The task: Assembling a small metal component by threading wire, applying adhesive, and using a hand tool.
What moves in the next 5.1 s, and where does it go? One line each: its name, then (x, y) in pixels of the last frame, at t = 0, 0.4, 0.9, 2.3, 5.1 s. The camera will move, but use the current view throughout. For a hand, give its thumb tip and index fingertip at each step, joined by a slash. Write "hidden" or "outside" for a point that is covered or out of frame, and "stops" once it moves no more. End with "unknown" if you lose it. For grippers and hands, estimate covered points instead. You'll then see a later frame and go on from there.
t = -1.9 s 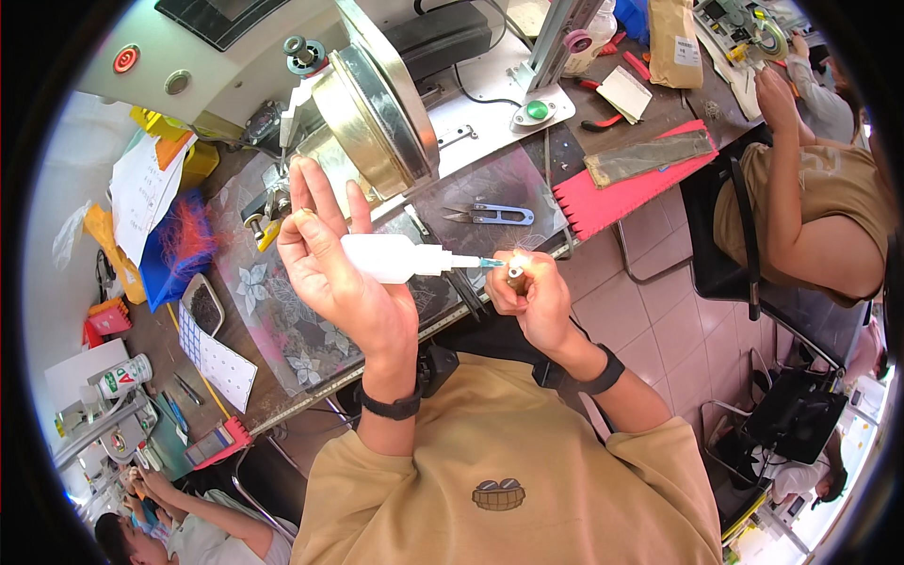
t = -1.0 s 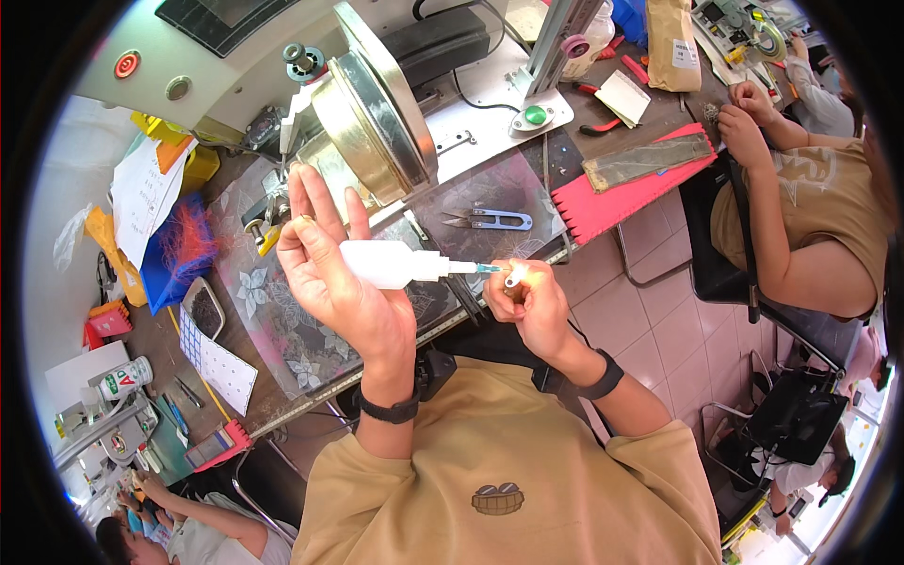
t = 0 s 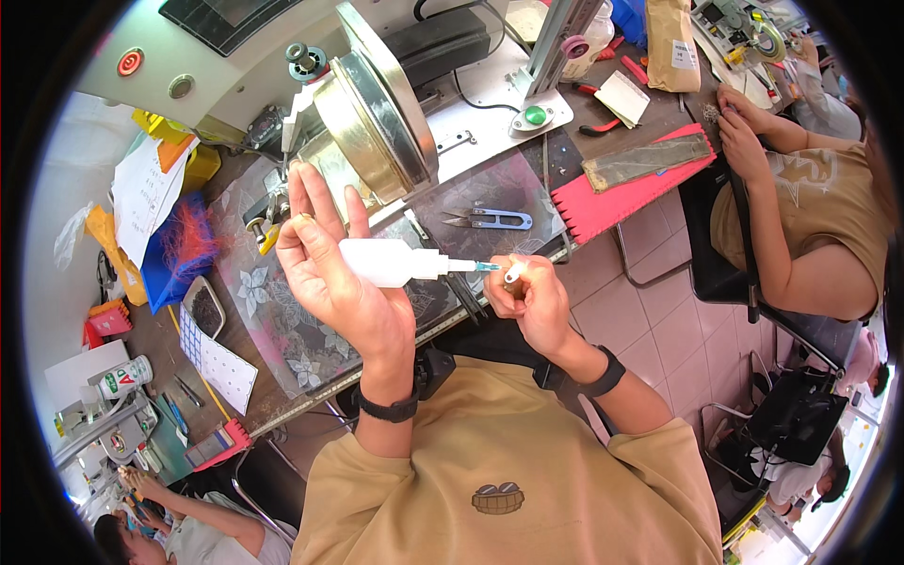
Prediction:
white glue bottle with needle tip: (391, 263) (391, 263) (391, 263) (378, 277) (362, 127)
yellow-green lighter: (514, 282) (513, 281) (522, 273) (553, 150) (553, 150)
tiny metal component on thin wire: (301, 215) (300, 215) (299, 217) (306, 215) (347, 248)
left hand: (296, 223)/(306, 214) (292, 225)/(303, 211) (291, 225)/(303, 213) (300, 221)/(310, 215) (344, 248)/(329, 246)
right hand: (516, 256)/(515, 305) (514, 254)/(515, 303) (532, 239)/(518, 295) (432, 248)/(443, 239) (323, 148)/(374, 88)

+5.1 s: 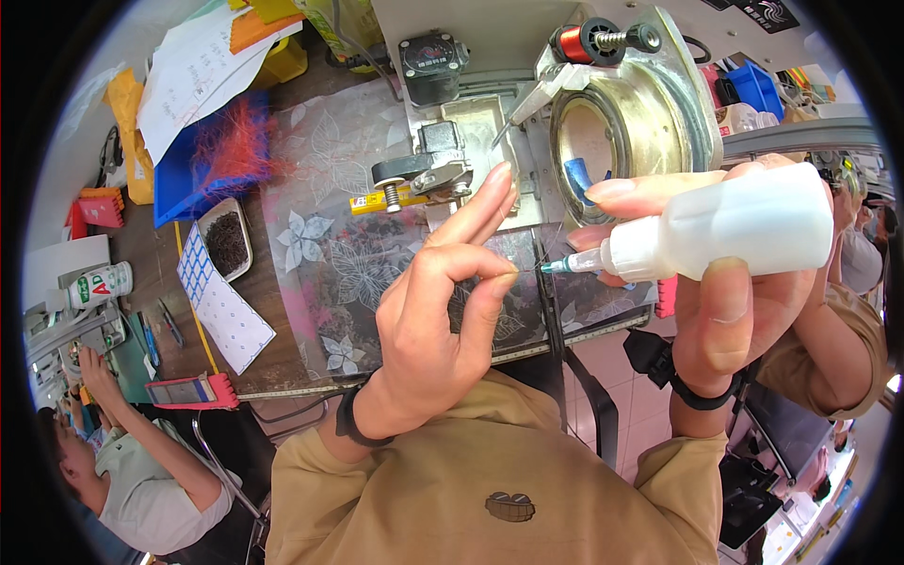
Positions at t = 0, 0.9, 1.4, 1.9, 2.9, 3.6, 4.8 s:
white glue bottle with needle tip: (720, 226) (831, 140) hidden hidden hidden hidden hidden
long black plier-like hand tool: (549, 304) (549, 304) (549, 304) (549, 304) (637, 371) (601, 398) (568, 420)
tiny metal component on thin wire: (518, 271) (470, 266) (477, 257) (492, 257) (506, 272) (507, 275) (509, 279)
left hand: (509, 266)/(498, 260) (454, 262)/(453, 258) (459, 259)/(461, 255) (481, 254)/(475, 249) (497, 268)/(485, 259) stops
right hand: (742, 266)/(694, 153) (824, 135)/(830, 132) (811, 150)/(822, 144) (573, 340)/(540, 312) (551, 344)/(573, 302) (503, 374)/(537, 312) (486, 393)/(533, 341)

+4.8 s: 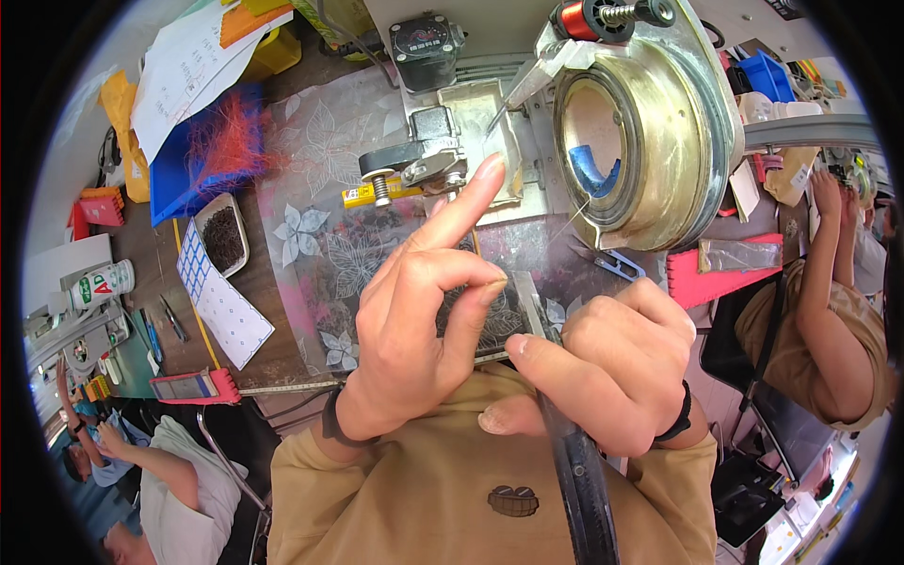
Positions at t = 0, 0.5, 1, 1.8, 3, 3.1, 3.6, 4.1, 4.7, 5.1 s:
long black plier-like hand tool: (568, 431) (561, 434) (578, 412) (559, 308) (569, 313) stops
tiny metal component on thin wire: (508, 278) (509, 279) (513, 284) (523, 290) (546, 296) (548, 299) (540, 298) (531, 290) (458, 154) (578, 155)
left hand: (497, 270)/(480, 262) (493, 271)/(481, 262) (497, 280)/(484, 269) (504, 286)/(490, 274) (516, 290)/(518, 286) (518, 290)/(523, 288) (521, 287)/(505, 281) (515, 283)/(503, 280) (423, 165)/(405, 163) (536, 153)/(537, 135)
right hand: (482, 399)/(532, 346) (484, 389)/(539, 352) (500, 348)/(541, 319) (569, 292)/(553, 265) (545, 297)/(554, 296) (548, 293)/(555, 297) (550, 305)/(559, 268) (547, 296)/(545, 274) (624, 282)/(658, 265) (657, 184)/(658, 166)

